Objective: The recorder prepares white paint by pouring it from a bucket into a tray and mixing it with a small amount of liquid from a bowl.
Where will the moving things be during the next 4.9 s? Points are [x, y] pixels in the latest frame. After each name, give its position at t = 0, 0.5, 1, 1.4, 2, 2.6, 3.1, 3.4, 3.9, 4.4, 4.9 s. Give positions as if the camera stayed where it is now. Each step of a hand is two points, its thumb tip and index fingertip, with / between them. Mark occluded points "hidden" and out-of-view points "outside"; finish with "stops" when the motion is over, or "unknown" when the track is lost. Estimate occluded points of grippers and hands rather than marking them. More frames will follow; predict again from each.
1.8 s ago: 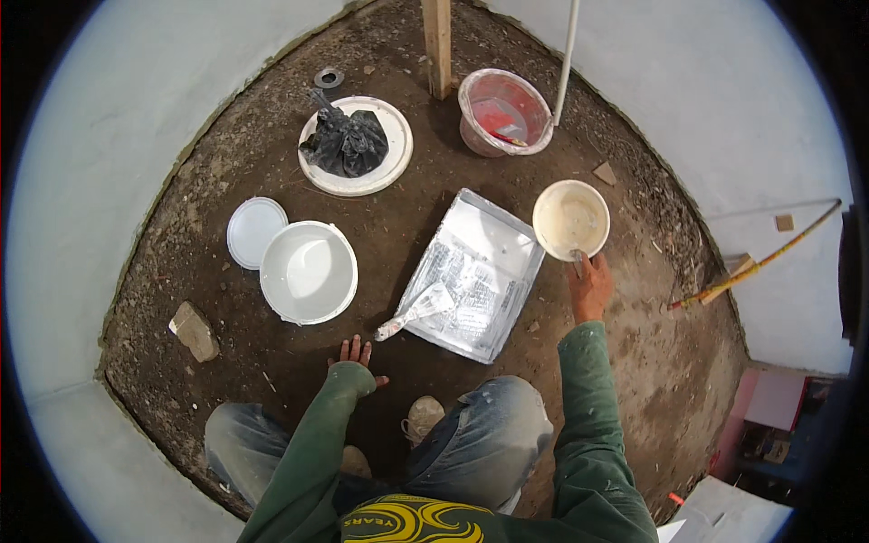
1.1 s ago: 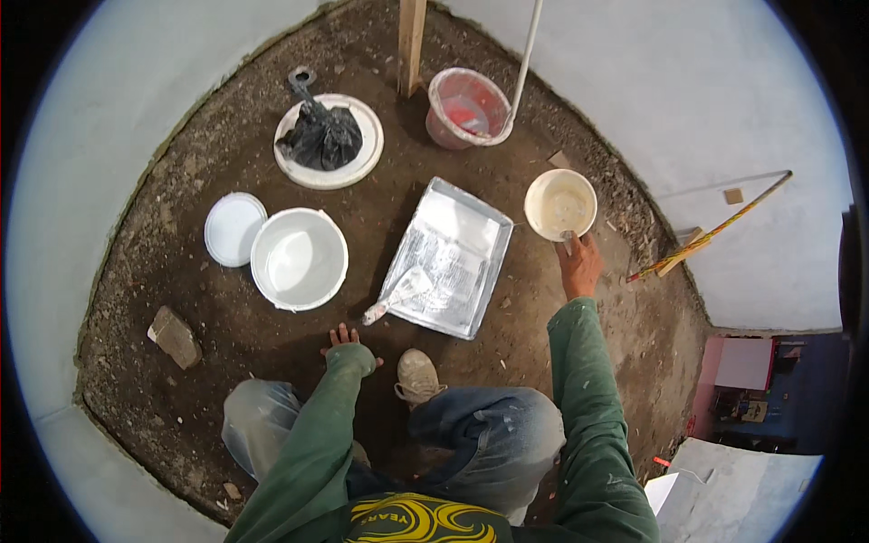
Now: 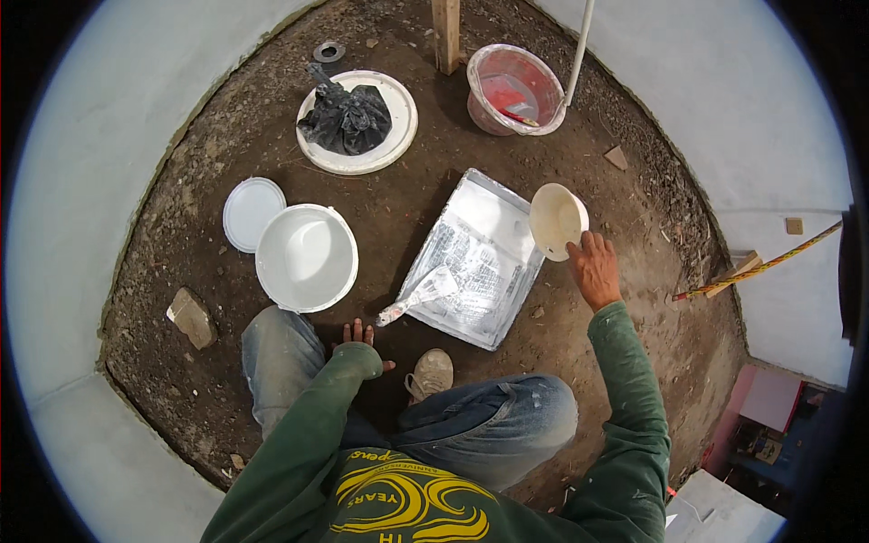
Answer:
cream plastic bowl: [558, 221] [561, 206] [528, 83] [510, 83] [522, 88] [564, 181] [560, 241] [568, 244] [572, 205] [532, 100] [513, 104]
right hand: [579, 258]/[574, 246] [580, 250]/[584, 233] [542, 109]/[547, 97] [521, 100]/[522, 94] [530, 115]/[539, 104] [577, 223]/[587, 210] [566, 276]/[573, 258] [573, 282]/[580, 264] [575, 245]/[586, 243] [534, 115]/[553, 116] [473, 272]/[471, 253]

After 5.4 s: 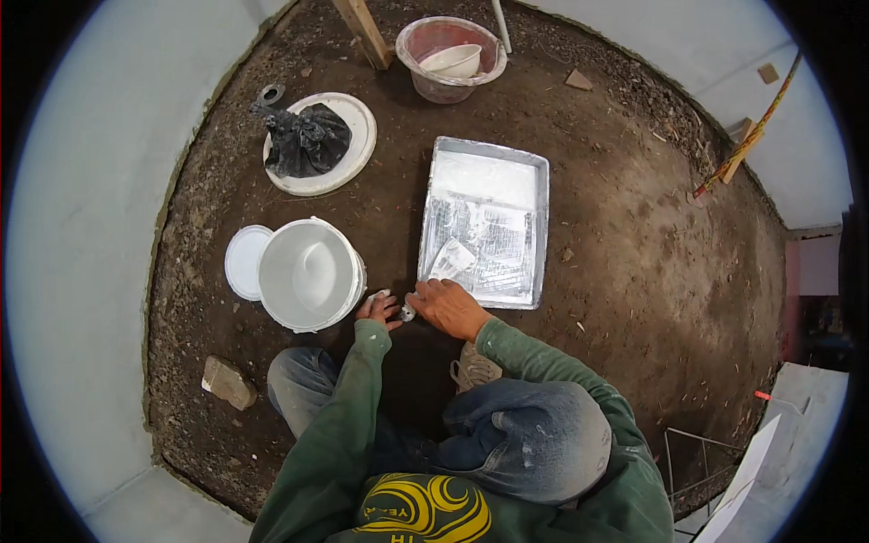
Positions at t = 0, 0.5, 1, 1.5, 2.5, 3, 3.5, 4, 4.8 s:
paint tray: [485, 223] [485, 223] [499, 228] [503, 231] [500, 229] stops
putty knife: [441, 273] [524, 240] [557, 195] [547, 156] [509, 155] [478, 158] [460, 158] [459, 159] [494, 163]
left hand: [380, 290]/[385, 290] [413, 284]/[416, 286] [462, 301]/[460, 309] [477, 314]/[468, 316] [476, 308]/[476, 310] [475, 308]/[475, 310] [475, 307]/[477, 310] [472, 309]/[473, 313] [462, 309]/[465, 310]
right hand: [425, 307]/[416, 295] [546, 238]/[549, 236] [570, 185]/[579, 188] [551, 141]/[565, 145] [504, 151]/[521, 154] [470, 153]/[488, 155] [450, 154]/[472, 157] [451, 153]/[472, 161] [500, 146]/[518, 152]

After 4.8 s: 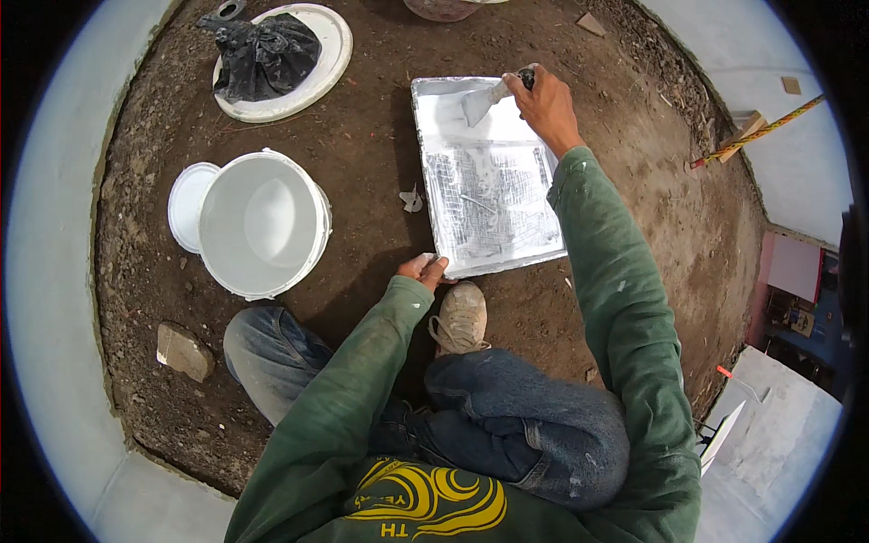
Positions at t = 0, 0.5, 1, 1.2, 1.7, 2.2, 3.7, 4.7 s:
putty knife: [494, 95] [524, 98] [556, 94] [551, 90] [552, 92] [555, 89] [554, 88] [456, 85]
left hand: [443, 258]/[444, 258] [441, 262]/[431, 257] [445, 260]/[441, 257] [448, 261]/[446, 258] [451, 261]/[448, 260] [450, 262]/[449, 261] [451, 262]/[449, 262] [467, 262]/[456, 259]
right hand: [509, 77]/[526, 87] [543, 82]/[558, 92] [559, 84]/[574, 88] [550, 84]/[566, 87] [552, 84]/[568, 83] [563, 75]/[579, 78] [554, 82]/[571, 85] [451, 79]/[473, 79]

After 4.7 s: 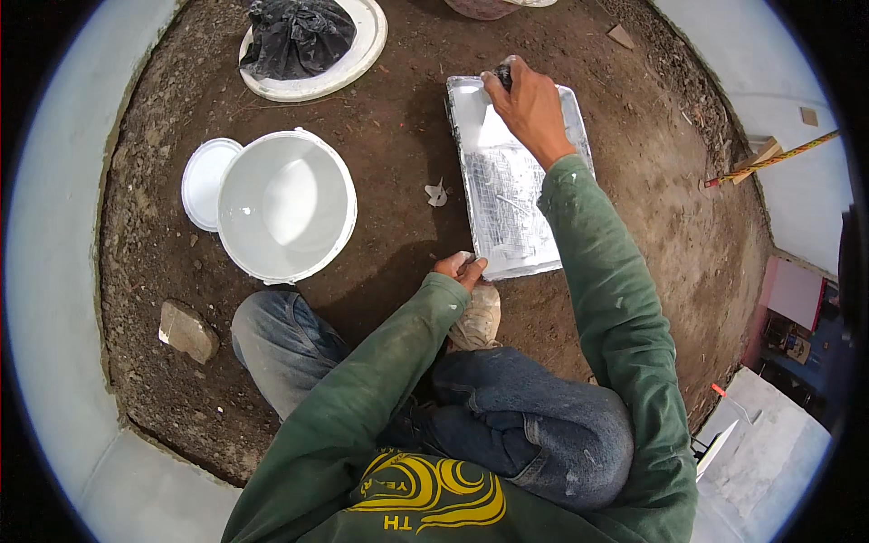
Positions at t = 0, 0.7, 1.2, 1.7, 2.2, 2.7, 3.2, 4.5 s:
putty knife: [494, 84] [505, 89] [585, 98] [553, 98] [506, 90] [482, 82] [550, 91] [526, 94]
right hand: [490, 78]/[511, 81] [525, 75]/[534, 87] [589, 89]/[604, 93] [558, 87]/[573, 92] [510, 78]/[528, 85] [480, 76]/[503, 84] [569, 78]/[579, 87] [532, 83]/[548, 91]

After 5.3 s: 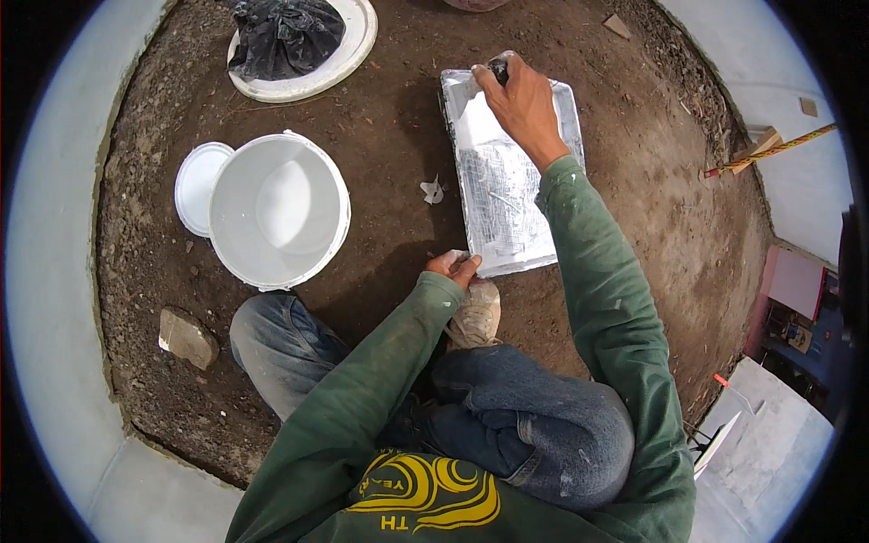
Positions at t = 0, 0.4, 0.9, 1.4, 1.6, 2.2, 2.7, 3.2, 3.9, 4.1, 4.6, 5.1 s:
putty knife: [483, 79] [514, 85] [585, 102] [583, 100] [575, 97] [518, 91] [486, 82] [496, 85] [587, 105] [585, 106] [559, 101] [535, 100]
left hand: [476, 257]/[473, 257] [472, 257]/[465, 254] [466, 254]/[455, 250] [461, 241]/[459, 239] [463, 241]/[466, 241] [467, 238]/[470, 243] [468, 237]/[470, 241] [465, 239]/[468, 240] stops
right hand: [482, 71]/[505, 81] [545, 76]/[546, 88] [595, 93]/[604, 104] [588, 94]/[597, 104] [573, 91]/[582, 101] [525, 80]/[537, 89] [485, 75]/[504, 88] [511, 73]/[517, 92] [600, 95]/[609, 108] [599, 96]/[600, 113] [580, 91]/[580, 111] [559, 90]/[554, 107]

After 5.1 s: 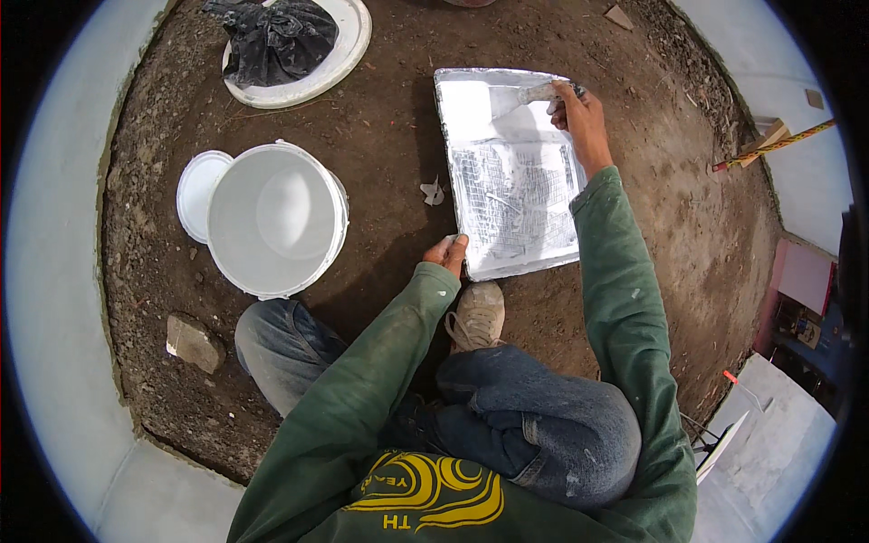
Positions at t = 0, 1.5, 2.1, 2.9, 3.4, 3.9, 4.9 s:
putty knife: [535, 95] [592, 92] [583, 95] [507, 83] [473, 75] [490, 79] [569, 96]
right hand: [559, 84]/[555, 102] [608, 81]/[610, 95] [594, 86]/[600, 102] [511, 70]/[532, 83] [468, 69]/[494, 79] [510, 62]/[519, 84] [583, 83]/[594, 102]

